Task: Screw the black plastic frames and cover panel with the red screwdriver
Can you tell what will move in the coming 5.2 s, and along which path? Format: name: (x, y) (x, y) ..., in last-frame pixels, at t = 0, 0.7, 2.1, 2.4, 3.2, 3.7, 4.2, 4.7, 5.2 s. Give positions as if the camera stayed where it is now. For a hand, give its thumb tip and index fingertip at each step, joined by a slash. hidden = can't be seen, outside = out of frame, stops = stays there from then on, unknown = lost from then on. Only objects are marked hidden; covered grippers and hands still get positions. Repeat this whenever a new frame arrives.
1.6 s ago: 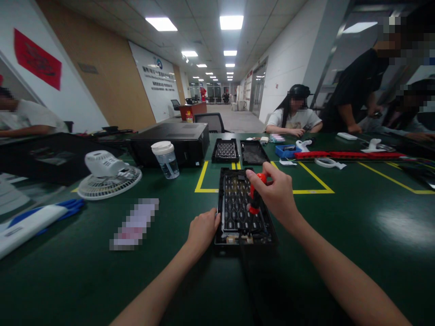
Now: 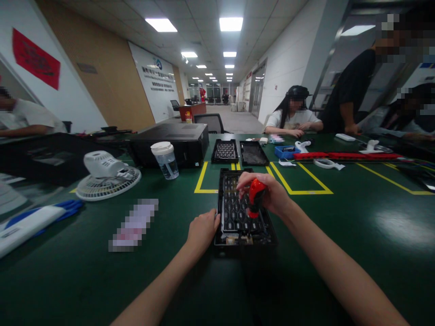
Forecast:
right hand: (258, 176)/(240, 189) (263, 173)/(256, 185) (259, 179)/(252, 190) (258, 180)/(251, 190) (253, 180)/(252, 188) (251, 180)/(256, 186) (249, 179)/(261, 187) (248, 178)/(265, 187) (249, 175)/(267, 187)

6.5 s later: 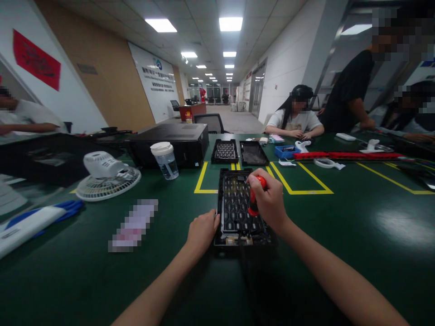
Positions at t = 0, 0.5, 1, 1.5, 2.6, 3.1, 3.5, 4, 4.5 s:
right hand: (252, 177)/(252, 187) (253, 186)/(245, 187) (260, 174)/(255, 190) (265, 176)/(256, 187) (263, 181)/(252, 185) (263, 182)/(256, 182) (262, 184)/(260, 182) (259, 186)/(264, 184) (259, 188)/(267, 184)

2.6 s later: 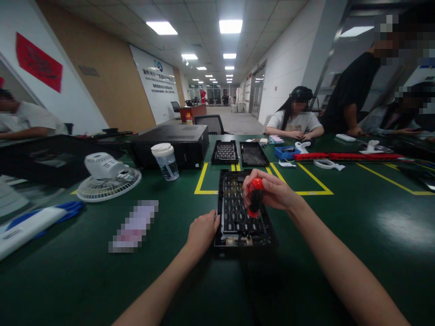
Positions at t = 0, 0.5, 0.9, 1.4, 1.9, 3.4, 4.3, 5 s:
right hand: (263, 182)/(252, 185) (263, 183)/(256, 183) (262, 184)/(260, 183) (259, 187)/(264, 185) (259, 188)/(267, 185) (249, 190)/(256, 187) (247, 181)/(264, 185) (249, 177)/(267, 185)

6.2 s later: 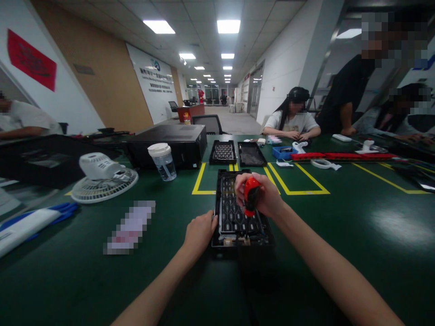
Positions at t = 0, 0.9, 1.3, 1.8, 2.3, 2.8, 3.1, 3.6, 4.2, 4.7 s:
right hand: (254, 173)/(242, 189) (258, 178)/(251, 196) (258, 177)/(251, 193) (256, 179)/(248, 192) (255, 181)/(248, 190) (253, 185)/(248, 191) (251, 185)/(249, 190) (251, 184)/(252, 188) (247, 185)/(257, 188) (244, 183)/(259, 186)

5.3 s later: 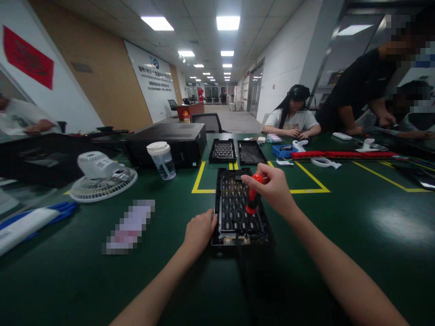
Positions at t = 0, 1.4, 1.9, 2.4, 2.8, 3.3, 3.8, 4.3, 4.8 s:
right hand: (243, 178)/(263, 184) (242, 180)/(261, 191) (251, 176)/(260, 190) (254, 172)/(248, 186) (255, 173)/(236, 182) (264, 176)/(254, 189) (264, 175)/(256, 190) (262, 175)/(253, 189) (257, 178)/(249, 190)

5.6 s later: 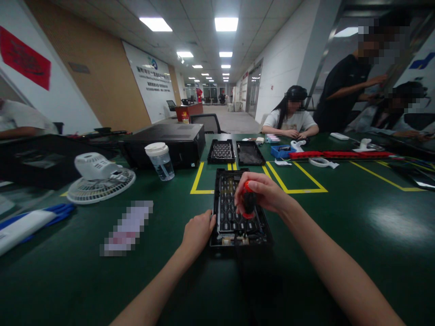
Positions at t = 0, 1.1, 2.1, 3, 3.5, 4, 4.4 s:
right hand: (249, 184)/(243, 191) (245, 185)/(249, 186) (242, 182)/(254, 185) (237, 181)/(257, 187) (239, 178)/(258, 187) (240, 178)/(259, 188) (258, 174)/(251, 188)

